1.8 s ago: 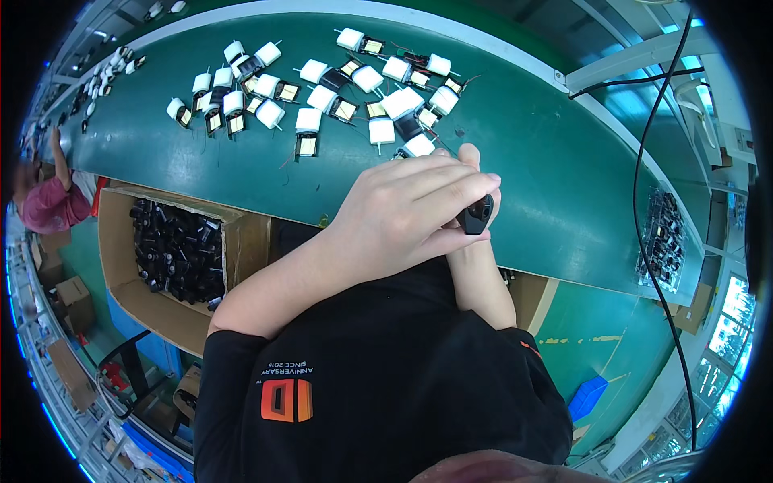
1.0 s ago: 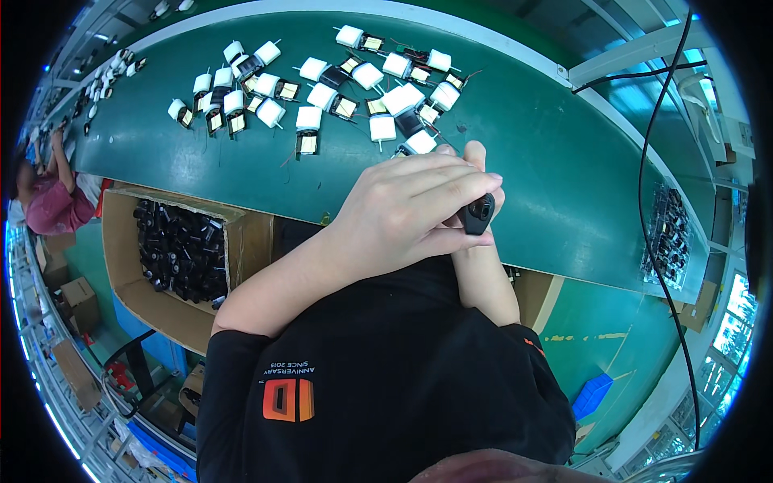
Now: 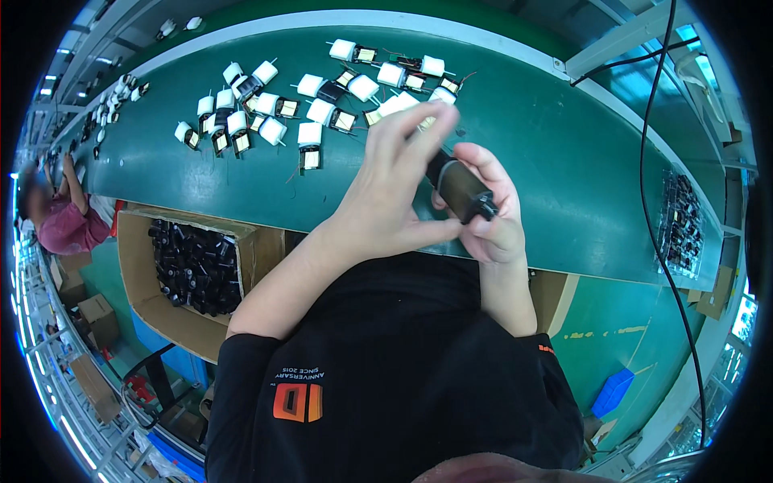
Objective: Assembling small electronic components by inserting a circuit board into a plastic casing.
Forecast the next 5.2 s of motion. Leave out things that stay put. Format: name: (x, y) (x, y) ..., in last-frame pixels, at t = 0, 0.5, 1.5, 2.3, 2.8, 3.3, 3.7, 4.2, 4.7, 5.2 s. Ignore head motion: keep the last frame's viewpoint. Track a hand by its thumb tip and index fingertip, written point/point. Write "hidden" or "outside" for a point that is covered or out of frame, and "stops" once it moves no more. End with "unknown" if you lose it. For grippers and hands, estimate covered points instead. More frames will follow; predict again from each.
dark translucent plastic casing: (466, 193) (467, 190) (243, 245) (314, 163) (374, 183) (408, 193) (408, 187) (447, 206) (479, 221) (457, 208)
white-capped battery and circuit assembly: (440, 167) (440, 168) outside (460, 137) (450, 183) (462, 196) (463, 183) hidden hidden hidden
left hand: (458, 209)/(450, 114) (453, 230)/(456, 139) (253, 254)/(245, 238) (320, 174)/(300, 144) (381, 207)/(390, 158) (410, 207)/(429, 165) (410, 206)/(431, 166) (445, 238)/(456, 168) (468, 241)/(489, 187) (448, 234)/(468, 181)
right hand: (461, 222)/(454, 143) (472, 212)/(453, 150) outside (460, 159)/(457, 117) (438, 201)/(441, 169) (449, 206)/(450, 183) (448, 194)/(448, 170) (470, 197)/(451, 167) (488, 197)/(473, 171) (487, 194)/(450, 150)

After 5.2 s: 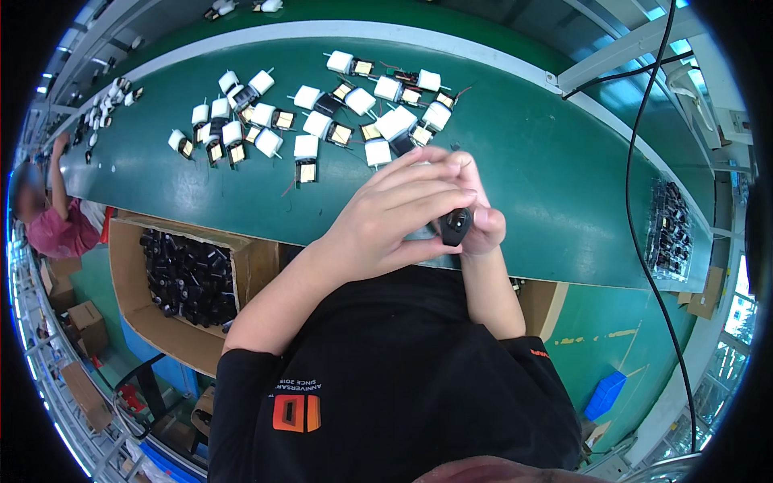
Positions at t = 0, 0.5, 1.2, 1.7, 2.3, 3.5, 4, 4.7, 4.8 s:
dark translucent plastic casing: (455, 225) (472, 219) (487, 244) hidden hidden hidden hidden hidden hidden
white-capped battery and circuit assembly: hidden (438, 193) (458, 216) hidden hidden hidden hidden hidden hidden
dark translucent plastic casing: hidden hidden hidden hidden (206, 259) (332, 193) (391, 205) (425, 217) (438, 227)
white-capped battery and circuit assembly: outside outside outside outside outside (438, 209) (444, 214) (453, 212) (452, 210)
left hand: (446, 250)/(467, 199) (447, 251)/(438, 156) (428, 259)/(420, 166) (223, 253)/(221, 244) (218, 260)/(203, 250) (293, 179)/(324, 170) (398, 217)/(404, 185) (431, 244)/(443, 175) (448, 253)/(461, 191)
right hand: (485, 210)/(447, 167) (484, 253)/(446, 169) (497, 287)/(486, 220) (535, 191)/(527, 174) (482, 2)/(494, 1) (434, 227)/(438, 191) (435, 219)/(437, 199) (452, 213)/(443, 193) (466, 214)/(444, 185)

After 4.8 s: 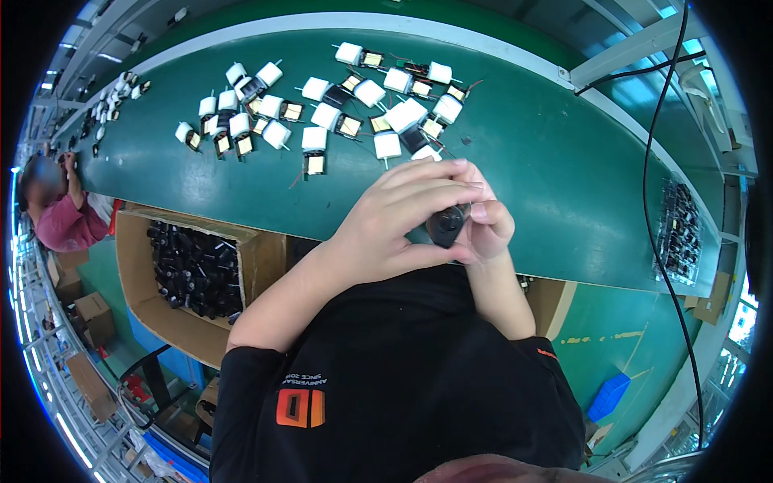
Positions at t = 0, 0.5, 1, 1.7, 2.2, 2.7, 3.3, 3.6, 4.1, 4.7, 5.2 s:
dark translucent plastic casing: (447, 223) (467, 219) (482, 205) (535, 320) hidden hidden hidden hidden hidden hidden hidden
white-capped battery and circuit assembly: (462, 206) (452, 200) (441, 194) hidden hidden hidden hidden hidden hidden hidden hidden
dark translucent plastic casing: hidden hidden hidden hidden hidden hidden (283, 243) (356, 232) (395, 216) (400, 204) (442, 224)
white-capped battery and circuit assembly: outside outside outside outside outside outside (433, 221) (440, 241) (461, 220) (452, 197) (468, 209)
left hand: (457, 249)/(471, 187) (472, 246)/(480, 193) (450, 221)/(455, 158) (288, 222)/(264, 171) (246, 205)/(246, 202) (262, 263)/(262, 256) (303, 241)/(280, 220) (352, 245)/(352, 216) (404, 238)/(409, 196) (406, 224)/(413, 183) (454, 258)/(462, 197)
right hand: (476, 210)/(454, 181) (501, 205)/(471, 165) (506, 225)/(453, 163) (533, 349)/(521, 303) (489, 30)/(488, 21) (449, 11)/(455, 10) (442, 251)/(457, 198) (427, 258)/(433, 224) (445, 231)/(458, 201) (476, 208)/(474, 154) (468, 220)/(460, 183)

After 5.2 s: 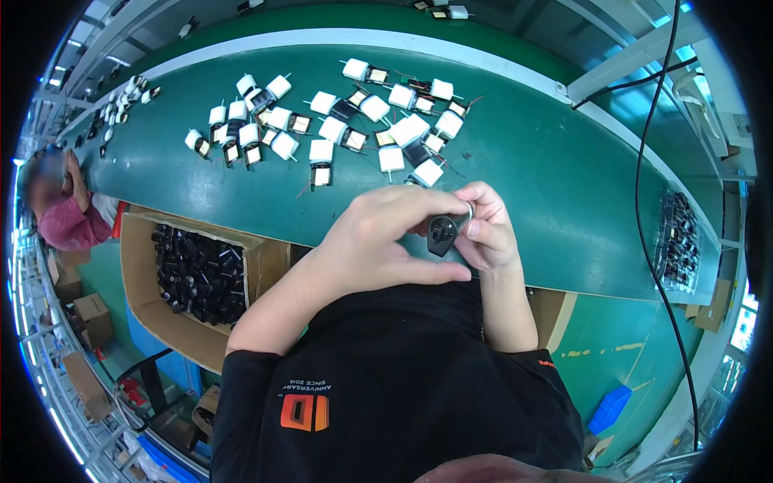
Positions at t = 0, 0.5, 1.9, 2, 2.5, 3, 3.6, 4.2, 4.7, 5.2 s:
dark translucent plastic casing: (442, 233) (481, 243) (480, 238) (478, 235) (463, 232) (497, 227) (497, 225) hidden hidden hidden
white-capped battery and circuit assembly: (466, 217) hidden hidden hidden hidden (473, 205) (483, 206) hidden hidden hidden
white-capped battery and circuit assembly: (452, 12) (452, 12) (452, 12) (452, 12) (452, 12) (452, 12) (452, 12) (452, 12) (556, 42) (484, 61)
white-capped battery and circuit assembly: outside outside outside outside outside outside outside outside (540, 37) (518, 66)
left hand: (454, 265)/(461, 207) (481, 264)/(491, 216) (473, 261)/(486, 213) (473, 260)/(485, 212) (463, 248)/(492, 199) (494, 263)/(474, 170) (494, 263)/(484, 174) (177, 232)/(170, 223) (267, 272)/(260, 258) (265, 273)/(260, 263)
right hand: (467, 230)/(459, 194) (487, 221)/(469, 195) (487, 220)/(480, 199) (489, 219)/(479, 196) (473, 249)/(467, 176) (506, 251)/(484, 178) (503, 255)/(492, 186) (544, 290)/(550, 276) (517, 28)/(545, 33) (490, 87)/(490, 69)

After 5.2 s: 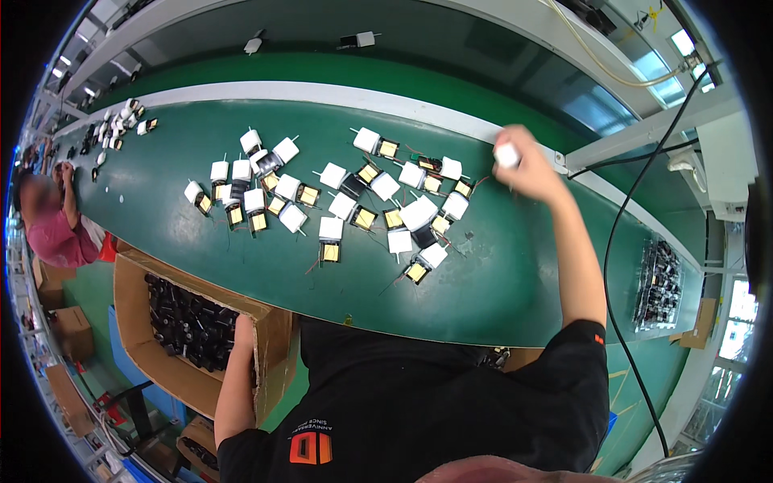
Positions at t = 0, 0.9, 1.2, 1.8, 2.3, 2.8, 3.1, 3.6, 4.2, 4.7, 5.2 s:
dark translucent plastic casing: hidden (238, 308) (295, 295) (422, 297) (424, 296) (424, 294) (436, 304) (492, 321) (491, 323) (488, 317) (474, 323)
white-capped battery and circuit assembly: (359, 40) (390, 47) (415, 146) (484, 309) (479, 303) (471, 306) (477, 310) hidden hidden hidden hidden
white-capped battery and circuit assembly: (507, 155) (496, 203) stops
white-capped battery and circuit assembly: (532, 139) (476, 212) stops
left hand: (260, 315)/(255, 304) (256, 308)/(226, 293) (309, 304)/(290, 279) (423, 314)/(440, 276) (428, 312)/(447, 276) (432, 305)/(444, 276) (442, 326)/(453, 285) (484, 338)/(508, 310) (483, 339)/(504, 308) (480, 336)/(501, 303) (464, 331)/(493, 303)
right hand: (504, 168)/(506, 150) (406, 51)/(398, 34) (465, 132)/(433, 103) (447, 311)/(469, 279) (447, 301)/(465, 270) (458, 302)/(458, 275) (463, 303)/(462, 281) (484, 293)/(463, 285) (495, 295)/(471, 285) (495, 293)/(474, 291) (480, 343)/(491, 275)

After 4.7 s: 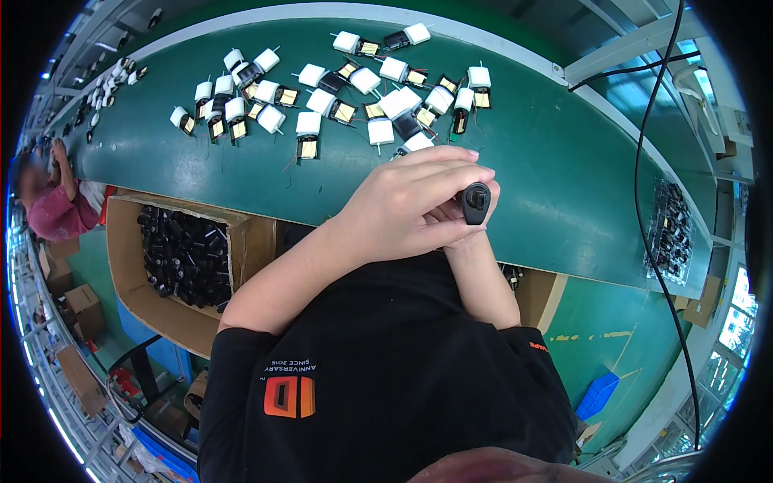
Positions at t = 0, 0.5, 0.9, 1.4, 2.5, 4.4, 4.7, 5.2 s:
dark translucent plastic casing: (476, 202) (456, 201) (481, 188) (478, 187) (478, 211) hidden hidden hidden
white-capped battery and circuit assembly: hidden hidden (437, 174) (434, 186) (437, 206) hidden hidden hidden
dark translucent plastic casing: hidden hidden hidden hidden hidden (188, 233) (269, 207) (357, 201)
white-capped battery and circuit assembly: hidden hidden hidden hidden hidden (477, 30) (473, 157) (437, 206)
left hand: (468, 222)/(486, 174) (447, 214)/(474, 169) (436, 208)/(458, 150) (431, 209)/(462, 158) (419, 222)/(437, 145) (201, 224)/(168, 215) (308, 209)/(276, 179) (365, 219)/(370, 177)
right hand: (484, 179)/(458, 176) (465, 222)/(473, 148) (505, 210)/(449, 151) (507, 197)/(453, 157) (502, 234)/(459, 183) (485, 14)/(459, 17) (479, 172)/(471, 134) (426, 218)/(426, 182)

